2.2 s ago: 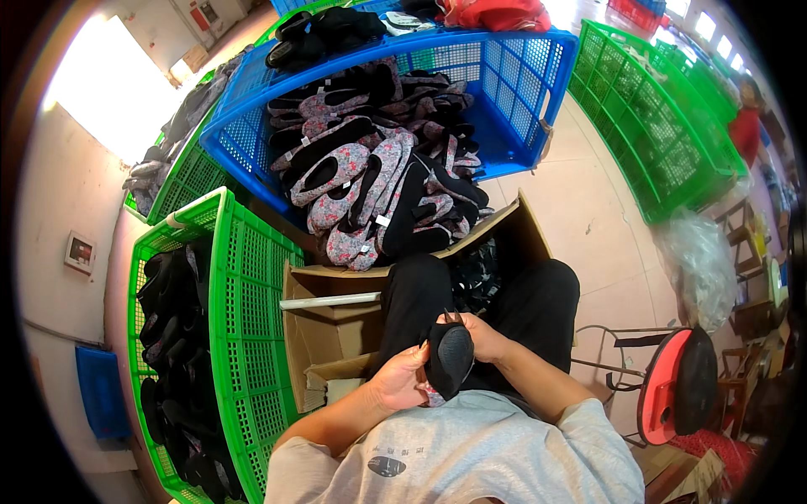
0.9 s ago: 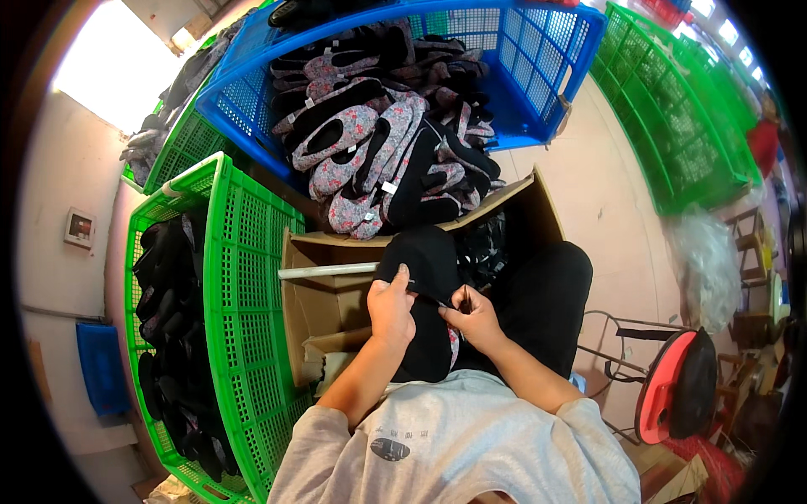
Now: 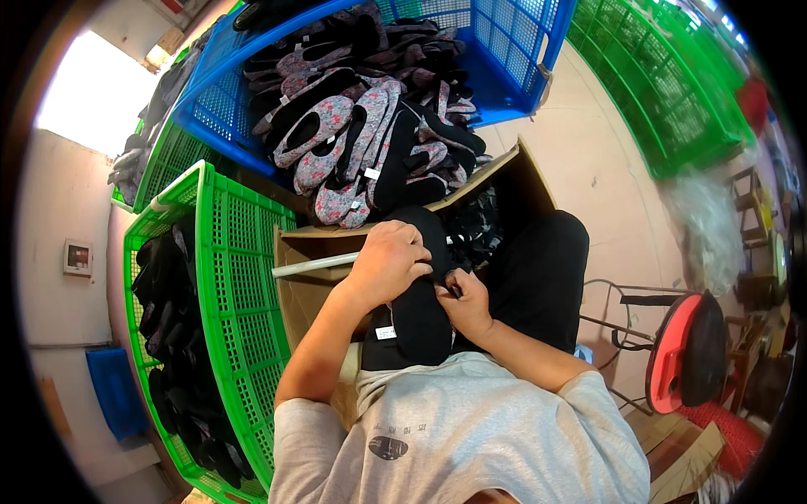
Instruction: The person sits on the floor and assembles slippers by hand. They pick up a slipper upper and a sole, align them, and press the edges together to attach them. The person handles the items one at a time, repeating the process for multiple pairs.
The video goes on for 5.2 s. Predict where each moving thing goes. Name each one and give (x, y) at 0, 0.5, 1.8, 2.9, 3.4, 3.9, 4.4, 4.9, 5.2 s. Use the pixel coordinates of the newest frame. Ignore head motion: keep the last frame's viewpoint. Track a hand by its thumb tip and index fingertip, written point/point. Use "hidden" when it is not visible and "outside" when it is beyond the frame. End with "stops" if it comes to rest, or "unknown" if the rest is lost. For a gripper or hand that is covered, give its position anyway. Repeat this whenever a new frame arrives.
small black thread snips: (455, 289) (455, 284) (446, 265) (445, 264) (459, 269) (457, 276) (460, 275) (459, 286) (466, 285)
right hand: (438, 287)/(451, 289) (436, 287)/(450, 283) (439, 273)/(444, 263) (438, 271)/(441, 268) (433, 282)/(438, 267) (434, 285)/(443, 276) (436, 287)/(447, 274) (441, 292)/(451, 290) (450, 286)/(459, 291)

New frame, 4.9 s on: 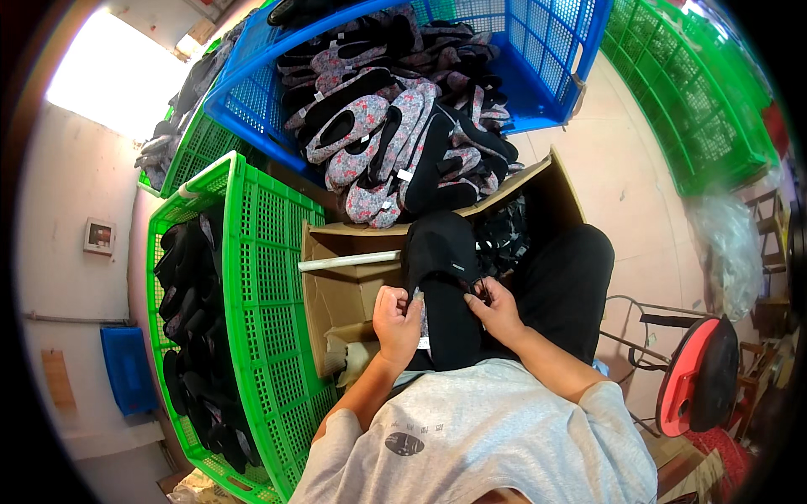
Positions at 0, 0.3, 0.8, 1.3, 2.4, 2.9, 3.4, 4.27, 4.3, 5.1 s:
small black thread snips: (484, 294) (491, 292) (491, 291) (493, 281) (469, 261) (465, 255) (464, 254) (489, 286) (490, 287) (467, 281)
left hand: (420, 296)/(407, 302) (411, 300)/(402, 307) (411, 301)/(402, 303) (432, 270)/(431, 253) (436, 268)/(432, 258) (435, 267)/(431, 259) (434, 268)/(430, 258) (438, 309)/(433, 300) (440, 311)/(437, 301) (411, 286)/(425, 292)
right hand: (466, 299)/(476, 297) (476, 293)/(484, 298) (477, 292)/(486, 296) (481, 283)/(483, 267) (461, 273)/(454, 247) (462, 268)/(452, 252) (461, 266)/(451, 251) (468, 294)/(477, 290) (467, 293)/(475, 289) (450, 287)/(442, 277)

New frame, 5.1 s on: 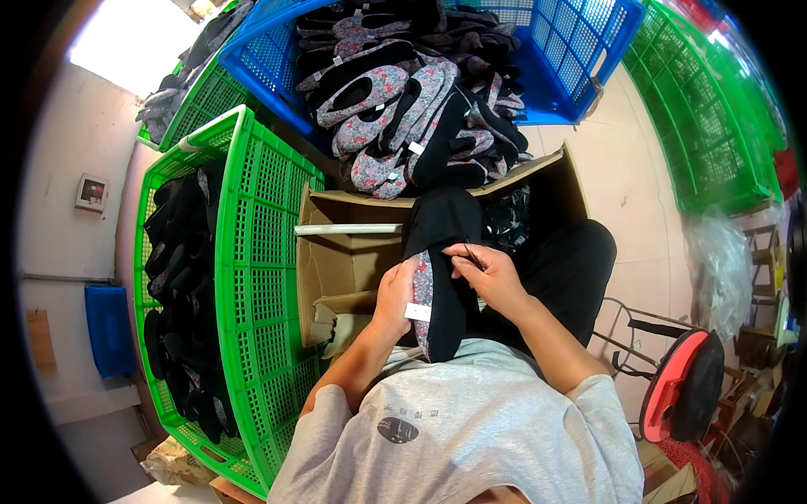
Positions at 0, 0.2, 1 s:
black and floral slipper: (439, 301) (438, 302) (415, 253)
left hand: (414, 259)/(427, 266) (414, 260)/(428, 269) (365, 243)/(381, 241)
right hand: (455, 263)/(447, 252) (449, 262)/(440, 248) (475, 266)/(462, 244)

